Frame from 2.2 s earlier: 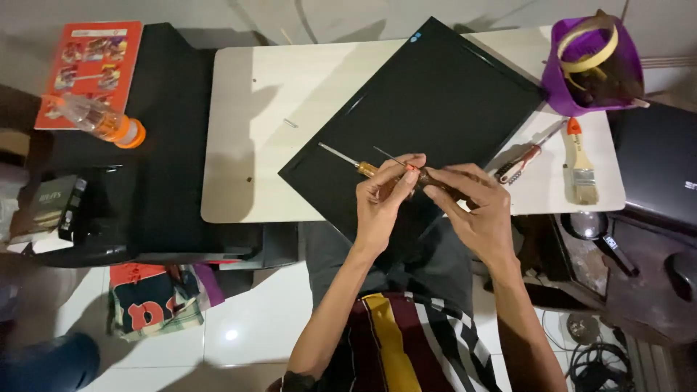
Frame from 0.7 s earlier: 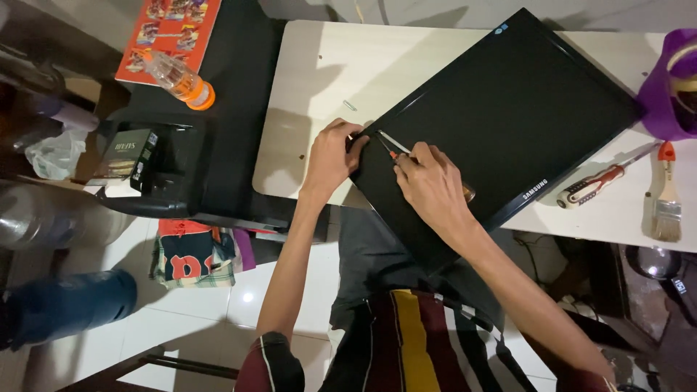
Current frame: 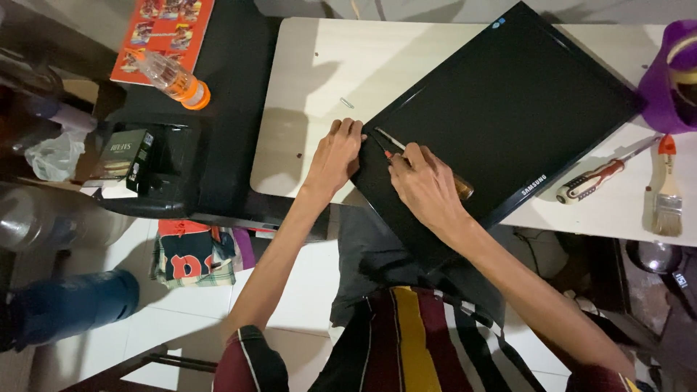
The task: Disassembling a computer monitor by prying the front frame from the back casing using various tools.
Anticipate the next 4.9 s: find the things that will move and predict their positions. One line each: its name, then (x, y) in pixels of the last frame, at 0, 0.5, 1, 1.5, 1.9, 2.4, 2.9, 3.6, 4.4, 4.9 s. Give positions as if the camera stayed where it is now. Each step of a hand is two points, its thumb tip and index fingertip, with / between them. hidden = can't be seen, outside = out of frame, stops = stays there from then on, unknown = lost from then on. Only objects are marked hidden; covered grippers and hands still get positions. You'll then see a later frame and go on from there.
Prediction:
amber-handled flat screwdriver: (420, 159) (420, 159) (420, 159) (423, 158) (423, 159) (424, 158) (426, 157) (446, 142) (446, 143) (452, 141)
left hand: (364, 139)/(358, 135) (363, 138)/(358, 134) (366, 134)/(364, 128) (370, 134)/(367, 125) (425, 194)/(373, 117) (418, 189)/(366, 112) (413, 187)/(370, 112) (419, 185)/(374, 117) (402, 122)/(382, 101) (394, 112)/(396, 106)
right hand: (394, 168)/(396, 162) (395, 164)/(399, 167) (395, 166)/(398, 161) (433, 172)/(434, 158) (426, 168)/(428, 155) (425, 166)/(425, 154) (425, 167)/(423, 151) (446, 153)/(449, 141) (440, 146)/(442, 139) (451, 145)/(443, 130)

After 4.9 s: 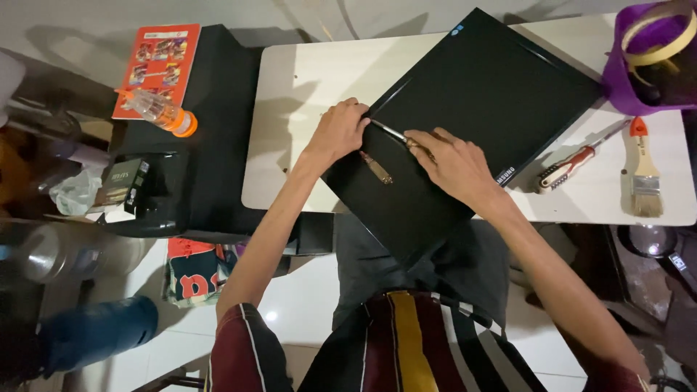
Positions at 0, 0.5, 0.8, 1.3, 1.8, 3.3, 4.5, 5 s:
amber-handled flat screwdriver: (411, 143) (423, 130) (423, 128) (422, 129) (422, 128) (441, 112) (450, 102) (449, 95)
left hand: (367, 122)/(369, 116) (366, 122)/(366, 117) (365, 123)/(362, 120) (367, 123)/(365, 116) (379, 110)/(377, 104) (393, 96)/(388, 97) stops
right hand: (413, 146)/(406, 134) (426, 140)/(422, 127) (427, 138)/(420, 125) (423, 132)/(416, 120) (422, 131)/(416, 119) (439, 121)/(441, 113) (452, 112)/(448, 100) (448, 102)/(445, 93)

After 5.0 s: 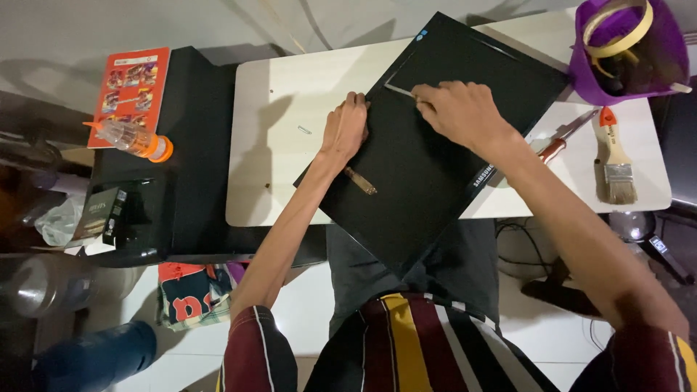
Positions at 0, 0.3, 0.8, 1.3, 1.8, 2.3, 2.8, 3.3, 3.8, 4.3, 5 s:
left hand: (369, 105)/(363, 107) (365, 107)/(363, 106) (367, 102)/(362, 103) (369, 102)/(363, 104) (368, 104)/(362, 105) (383, 86)/(377, 88) (384, 87)/(376, 89) (384, 88)/(376, 91) (384, 85)/(376, 88) (382, 84)/(376, 88) (390, 77)/(385, 79)
right hand: (420, 106)/(417, 97) (418, 93)/(414, 89) (429, 110)/(421, 98) (416, 110)/(409, 100) (418, 109)/(412, 101) (423, 103)/(414, 96) (432, 92)/(425, 87) stops

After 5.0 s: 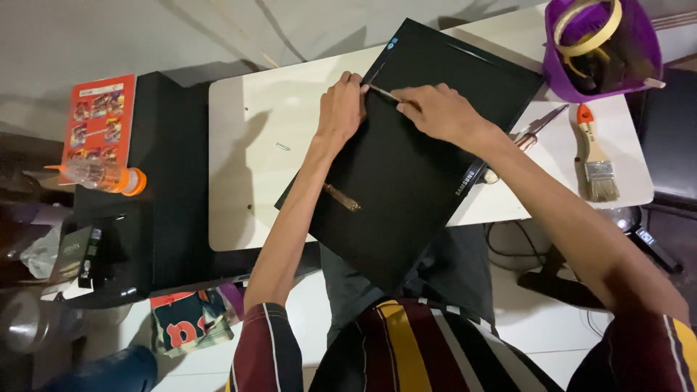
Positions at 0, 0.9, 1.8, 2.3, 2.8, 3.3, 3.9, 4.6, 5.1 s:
amber-handled flat screwdriver: (403, 102) (414, 88) (411, 90) (413, 89) (414, 89) (421, 77) (420, 73) (418, 80) (417, 71)
left hand: (365, 87)/(360, 89) (364, 88)/(359, 88) (367, 89)/(361, 89) (374, 77)/(368, 84) (372, 76)/(366, 83) (374, 77)/(366, 82) (374, 78)/(367, 82) (378, 74)/(369, 83) (376, 77)/(367, 77)
right hand: (402, 103)/(390, 95) (413, 91)/(405, 81) (406, 91)/(404, 86) (412, 91)/(404, 82) (413, 92)/(403, 79) (423, 80)/(415, 73) (417, 71)/(408, 73) (414, 83)/(411, 75) (416, 80)/(421, 73)

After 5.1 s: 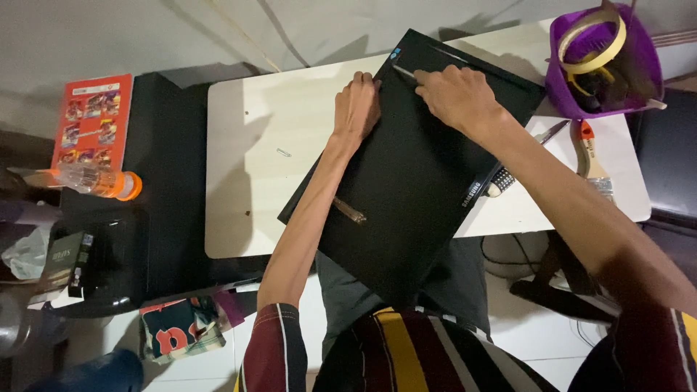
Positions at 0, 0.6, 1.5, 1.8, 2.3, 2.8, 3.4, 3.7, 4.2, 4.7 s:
amber-handled flat screwdriver: (423, 79) (426, 82) (425, 83) (423, 79) (424, 65) (422, 82) (416, 88) stops
right hand: (421, 89)/(426, 82) (426, 91)/(420, 76) (424, 92)/(419, 68) (425, 85)/(422, 70) (418, 75)/(428, 69) (423, 95)/(417, 71) (420, 99)/(412, 83) (418, 91)/(415, 83) (413, 87)/(409, 74) (415, 92)/(410, 80)

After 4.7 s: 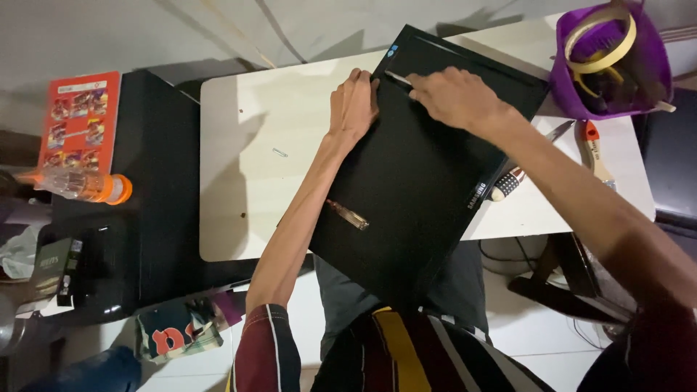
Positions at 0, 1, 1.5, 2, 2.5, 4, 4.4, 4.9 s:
amber-handled flat screwdriver: (417, 86) (416, 95) (417, 89) (416, 85) (417, 70) (414, 92) (403, 107) (403, 92)
left hand: (375, 81)/(369, 89) (378, 81)/(369, 89) (360, 97)/(369, 91) (366, 97)/(371, 87) (377, 83)/(370, 84) (372, 93)/(362, 84) stops
right hand: (416, 94)/(411, 82) (409, 98)/(410, 90) (414, 97)/(410, 81) (417, 96)/(416, 78) (414, 77)/(415, 70) (413, 104)/(411, 83) (401, 118)/(398, 95) (398, 102)/(405, 94)

